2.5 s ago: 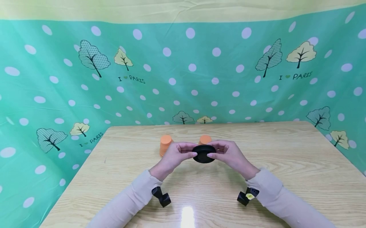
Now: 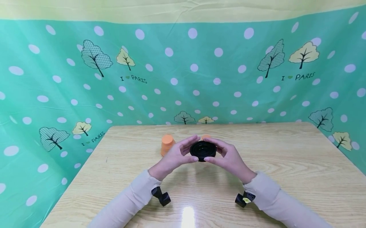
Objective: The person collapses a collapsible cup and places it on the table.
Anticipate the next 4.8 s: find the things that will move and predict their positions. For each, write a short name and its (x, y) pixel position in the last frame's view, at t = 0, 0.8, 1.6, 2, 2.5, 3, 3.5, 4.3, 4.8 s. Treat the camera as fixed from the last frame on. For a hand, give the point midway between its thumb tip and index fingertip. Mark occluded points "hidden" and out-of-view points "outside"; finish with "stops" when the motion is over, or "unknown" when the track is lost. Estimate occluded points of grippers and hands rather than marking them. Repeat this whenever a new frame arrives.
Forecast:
black collapsible cup: (203, 151) (199, 150) (206, 151) (223, 146) (242, 143) (243, 147) (242, 151) stops
left hand: (196, 147) (197, 147) (200, 149) (196, 146) (196, 142) (199, 141) (200, 141) (205, 139) (206, 138)
right hand: (203, 149) (204, 148) (208, 152) (225, 146) (244, 143) (244, 146) (243, 151) stops

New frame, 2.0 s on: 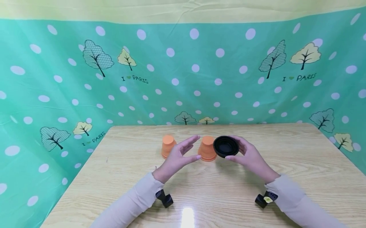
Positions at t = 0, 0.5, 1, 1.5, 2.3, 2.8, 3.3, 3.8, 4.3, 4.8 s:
black collapsible cup: (226, 146) (245, 144) (246, 147) (244, 151) (246, 152) stops
left hand: (197, 147) (197, 143) (200, 141) (201, 141) (206, 140) (207, 138) (207, 139) (205, 140) (202, 142) (200, 145)
right hand: (226, 147) (245, 144) (245, 147) (244, 152) (245, 152) (245, 152) (245, 151) (242, 148) (223, 146) (209, 147)

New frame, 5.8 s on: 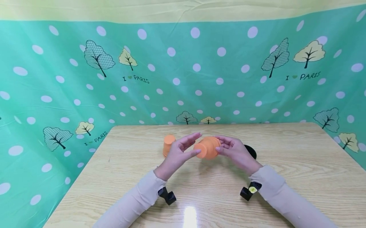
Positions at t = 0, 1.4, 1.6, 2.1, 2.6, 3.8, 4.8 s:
orange collapsible cup: (207, 148) (207, 160) (207, 159) (207, 156) (208, 156) (212, 146) (208, 148)
left hand: (198, 142) (204, 149) (203, 149) (204, 147) (204, 147) (202, 140) (202, 139)

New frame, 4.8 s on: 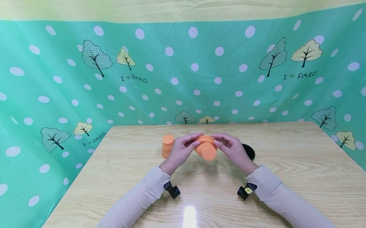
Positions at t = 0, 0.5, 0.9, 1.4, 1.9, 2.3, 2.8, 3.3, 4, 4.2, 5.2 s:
orange collapsible cup: (206, 148) (207, 154) (207, 155) (208, 150) (207, 149) (205, 148) (204, 149) (204, 153) (203, 151) (205, 148) (204, 147)
right hand: (211, 140) (205, 145) (204, 147) (209, 142) (209, 141) (209, 142) (208, 144) (202, 145) (204, 145) (207, 142) (208, 141)

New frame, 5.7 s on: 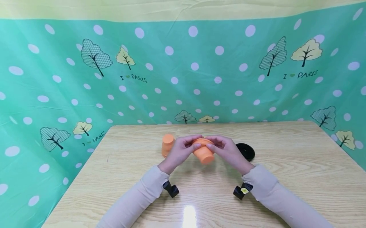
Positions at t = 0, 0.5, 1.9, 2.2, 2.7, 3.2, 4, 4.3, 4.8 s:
orange collapsible cup: (204, 151) (203, 153) (203, 148) (204, 148) (204, 148) (204, 148) (205, 144) stops

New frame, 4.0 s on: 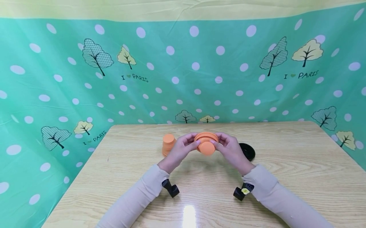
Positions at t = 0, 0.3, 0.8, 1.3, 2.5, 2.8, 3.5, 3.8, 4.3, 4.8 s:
right hand: (208, 140) (209, 140) (209, 140) (204, 146) (207, 142) (206, 143) (206, 143) (205, 146) (201, 147) (207, 140)

